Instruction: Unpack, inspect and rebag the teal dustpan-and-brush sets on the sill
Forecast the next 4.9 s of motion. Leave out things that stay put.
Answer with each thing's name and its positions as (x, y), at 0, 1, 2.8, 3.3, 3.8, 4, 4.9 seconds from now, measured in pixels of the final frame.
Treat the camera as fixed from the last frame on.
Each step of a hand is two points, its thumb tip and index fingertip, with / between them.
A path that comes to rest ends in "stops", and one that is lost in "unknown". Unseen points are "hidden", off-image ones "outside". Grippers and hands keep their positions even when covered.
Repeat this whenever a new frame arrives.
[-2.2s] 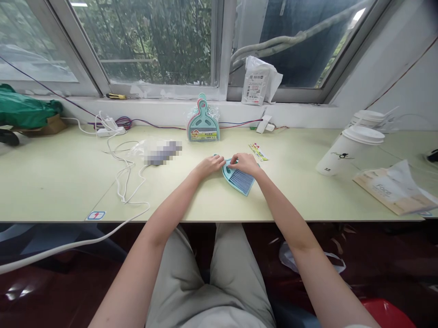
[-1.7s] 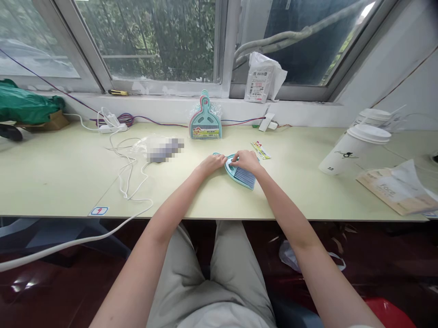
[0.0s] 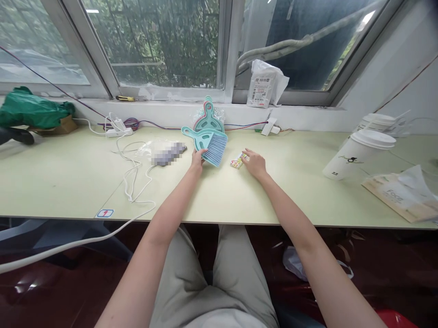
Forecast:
teal dustpan-and-brush set: (209, 145) (219, 148) (232, 150) (225, 153) (229, 149) (228, 151) (229, 140)
colourful paper label card: (238, 161) (227, 156) (238, 151) (232, 154) (236, 150) (235, 152) (237, 145)
clear plastic bag: (155, 150) (155, 150) (180, 151) (181, 147) (194, 136) (206, 144) (211, 136)
left hand: (207, 150)/(203, 145) (223, 157)/(219, 148) (176, 150)/(180, 152) (187, 152)/(188, 152) (194, 144)/(197, 145) (208, 149)/(210, 148) (219, 146)/(221, 144)
right hand: (242, 157)/(242, 152) (224, 161)/(225, 150) (238, 155)/(242, 151) (233, 157)/(236, 153) (236, 154)/(240, 150) (234, 155)/(236, 153) (235, 149)/(241, 147)

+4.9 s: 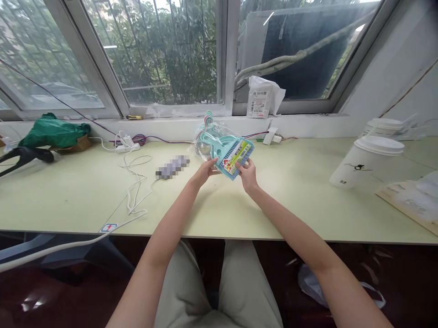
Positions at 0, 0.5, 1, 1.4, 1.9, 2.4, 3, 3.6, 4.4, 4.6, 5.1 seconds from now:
clear plastic bag: (211, 150) (213, 152) (227, 147) (230, 148) (234, 149) (233, 149) (233, 151) stops
left hand: (220, 159)/(222, 157) (228, 164)/(231, 160) (237, 167)/(237, 162) (230, 163)/(223, 157) (234, 166)/(229, 160) (232, 165)/(229, 161) (233, 165)/(230, 162) (231, 167)/(229, 162) (232, 168)/(229, 160) (229, 166)/(226, 159) (233, 168)/(231, 160)
right hand: (236, 162)/(241, 159) (234, 161)/(239, 158) (239, 160)/(245, 158) (236, 164)/(241, 159) (236, 164)/(242, 157) (237, 160)/(242, 156) (236, 162)/(238, 159) (233, 166)/(235, 161) (250, 153)/(250, 153) (238, 164)/(246, 152) (238, 166)/(246, 154)

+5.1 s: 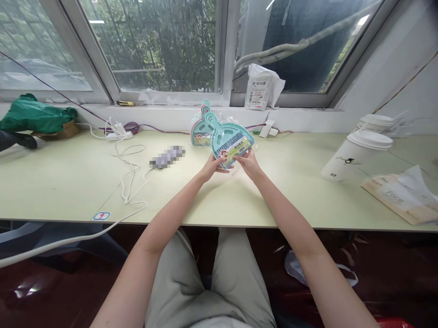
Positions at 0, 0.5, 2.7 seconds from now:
left hand: (229, 158)/(227, 150) (226, 152)/(228, 148) (227, 168)/(219, 146)
right hand: (234, 156)/(243, 144) (234, 154)/(245, 143) (242, 154)/(249, 152)

